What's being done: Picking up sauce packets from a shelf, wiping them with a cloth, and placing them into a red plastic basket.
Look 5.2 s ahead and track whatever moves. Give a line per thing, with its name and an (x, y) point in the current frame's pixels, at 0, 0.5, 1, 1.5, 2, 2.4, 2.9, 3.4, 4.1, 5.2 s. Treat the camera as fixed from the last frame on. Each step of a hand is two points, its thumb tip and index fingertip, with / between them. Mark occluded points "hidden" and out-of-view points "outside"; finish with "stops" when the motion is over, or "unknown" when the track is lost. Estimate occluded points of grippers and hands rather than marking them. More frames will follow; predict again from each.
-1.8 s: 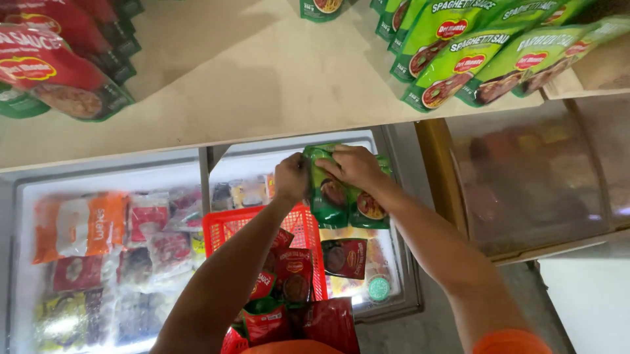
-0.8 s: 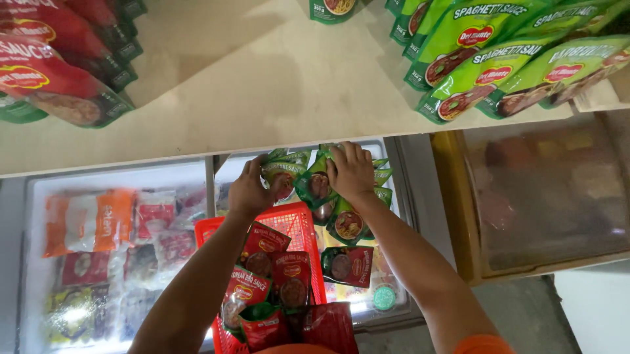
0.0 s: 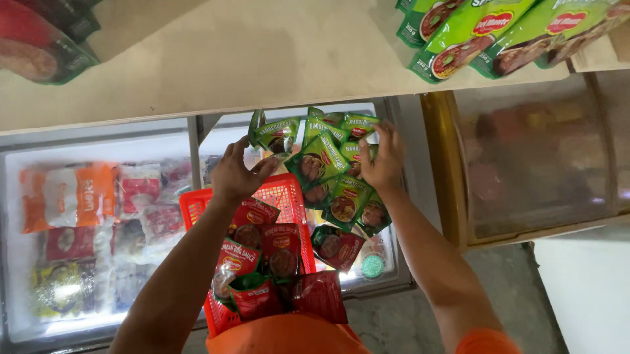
pink cloth: hidden hidden hidden hidden (241, 179) (244, 180) (305, 179) (378, 84) (386, 50) (362, 168)
red Korean BBQ sauce pouch: (338, 247) (338, 247) (333, 255) (319, 249) (297, 216) (266, 242) (286, 244) stops
green spaghetti sauce pouches: outside outside outside outside outside outside outside outside outside (337, 140)
left hand: (275, 163)/(247, 137) (263, 168)/(241, 144) (267, 175)/(249, 153) (263, 183)/(249, 153) (256, 177)/(247, 176) (256, 173)/(248, 183) (307, 176)/(306, 165) outside outside (300, 85)/(291, 80)
right hand: (363, 141)/(376, 125) (351, 190)/(361, 173) (332, 246)/(322, 222) (328, 235)/(333, 232) (316, 212)/(319, 209) (280, 221)/(280, 204) (299, 191)/(313, 156) (370, 108)/(404, 54) (393, 63)/(422, 5) (366, 160)/(379, 116)

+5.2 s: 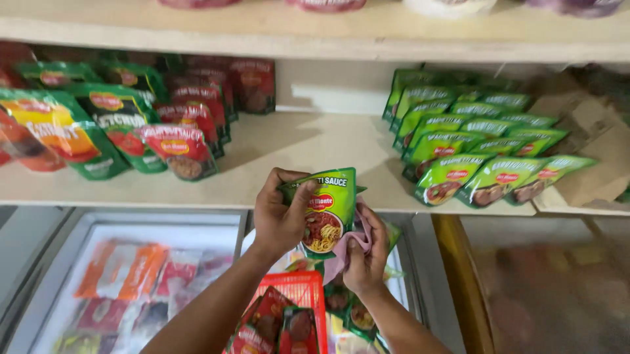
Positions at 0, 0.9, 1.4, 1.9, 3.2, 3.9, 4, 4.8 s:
pink cloth: (352, 244) (351, 241) (345, 239) (336, 238) (288, 280) (306, 278) (307, 276) (308, 260)
red Korean BBQ sauce pouch: (299, 331) (299, 331) (299, 331) (299, 331) (270, 241) (274, 255) (277, 253) (273, 275)
green spaghetti sauce pouches: (325, 211) (327, 228) (322, 233) stops
left hand: (311, 185)/(306, 182) (313, 222)/(306, 218) (303, 247)/(295, 254) (291, 296)/(284, 296) (272, 247)/(290, 242) (283, 254)/(295, 261) (288, 258)/(296, 263) (270, 245)/(300, 242)
right hand: (354, 237)/(364, 209) (347, 241)/(348, 233) (344, 246)/(342, 237) (334, 245)/(331, 231) (292, 277)/(289, 260) (294, 281)/(301, 267) (302, 280)/(307, 269) (291, 270)/(285, 252)

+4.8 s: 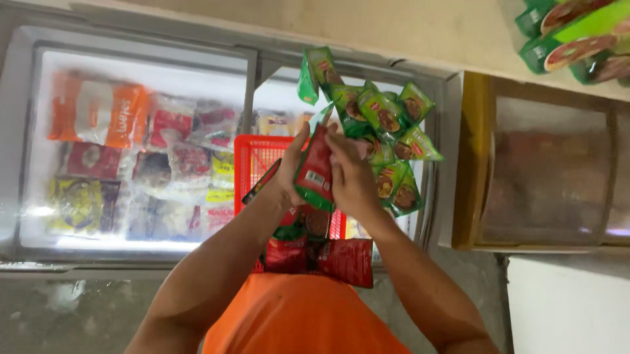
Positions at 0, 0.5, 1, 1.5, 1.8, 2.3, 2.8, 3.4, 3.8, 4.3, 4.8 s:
pink cloth: (358, 150) (310, 170) (321, 164) (347, 175) (337, 181) (374, 142) (412, 64) (391, 80) (366, 41) outside outside
red Korean BBQ sauce pouch: (316, 165) (305, 191) (299, 140) (336, 125) (318, 126) (353, 104) outside outside outside outside outside
left hand: (304, 124)/(340, 124) (309, 137)/(334, 138) (273, 101)/(306, 107) (298, 106)/(307, 105) (299, 100)/(319, 109) (324, 45)/(344, 68) outside (359, 30)/outside (348, 69)/(328, 25) stops
right hand: (334, 160)/(329, 137) (321, 154)/(317, 130) (318, 162)/(328, 132) (359, 141)/(354, 127) (351, 156)/(345, 157) (385, 92)/(374, 99) (451, 8)/(431, 5) (399, 38)/(401, 29) outside outside outside

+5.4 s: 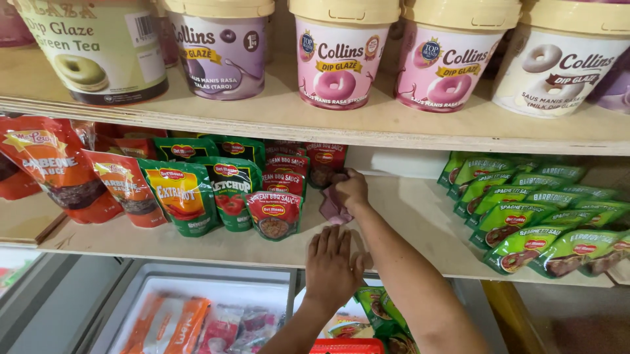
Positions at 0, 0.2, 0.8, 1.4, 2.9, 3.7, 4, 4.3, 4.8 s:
pink cloth: (334, 206) (334, 207) (334, 206) (366, 302) outside (372, 339) (367, 337) stops
red Korean BBQ sauce pouch: (326, 165) (326, 165) (324, 165) (327, 150) stops
red Korean BBQ sauce pouch: outside outside outside outside (315, 341) (355, 309) (355, 310) (355, 307) (353, 306)
left hand: (359, 256)/(344, 231) (358, 256)/(344, 232) (360, 257)/(346, 231) (356, 319)/(343, 316) (332, 294)/(363, 305) (350, 323)/(331, 287) (338, 316)/(345, 295) (353, 314)/(345, 289) (351, 323)/(350, 299)
right hand: (337, 176)/(336, 170) (334, 181)/(335, 173) (337, 184)/(350, 167) (370, 262)/(366, 254) (321, 343)/(316, 333) (371, 289)/(365, 290) (367, 295)/(358, 298) (371, 296)/(363, 301) (368, 295)/(355, 301)

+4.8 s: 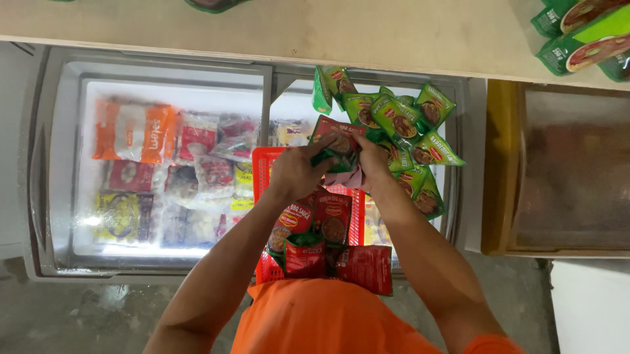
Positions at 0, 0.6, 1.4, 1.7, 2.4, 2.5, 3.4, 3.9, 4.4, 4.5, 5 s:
pink cloth: (345, 178) (332, 186) (361, 166) (373, 158) (393, 17) (381, 13) (345, 17) (330, 14) stops
red Korean BBQ sauce pouch: (336, 144) (334, 147) (332, 141) (334, 136) outside outside outside outside outside outside outside
left hand: (332, 164)/(333, 137) (324, 170)/(330, 139) (303, 165)/(304, 145) (326, 187)/(336, 149) (328, 86)/(314, 49) (338, 86)/(329, 47) (341, 77)/(323, 33) stops
right hand: (354, 131)/(338, 137) (357, 127)/(337, 132) (371, 130)/(352, 123) (369, 117)/(352, 123) outside outside outside outside outside outside outside

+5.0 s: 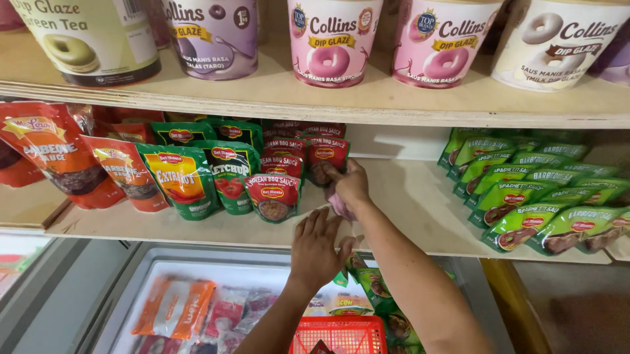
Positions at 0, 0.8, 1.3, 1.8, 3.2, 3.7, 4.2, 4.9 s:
red plastic basket: (340, 337) (340, 337) (340, 337) (340, 337) outside (329, 350) (331, 333) (333, 328)
pink cloth: (339, 205) (341, 205) (337, 204) (340, 205) outside outside (380, 330) (376, 320)
red sauce pouch: outside outside outside outside outside outside outside (378, 340)
left hand: (349, 238)/(336, 216) (351, 239)/(336, 215) (350, 239)/(338, 215) (352, 239)/(339, 215) (324, 334)/(318, 310) (324, 323)/(313, 293) (321, 303)/(313, 274) outside/(377, 327)
right hand: (325, 165)/(328, 160) (330, 167)/(335, 160) (328, 171)/(334, 163) (327, 169)/(334, 163) (353, 340)/(359, 310) (365, 323)/(356, 297) (365, 303)/(357, 273) (361, 290)/(356, 271)

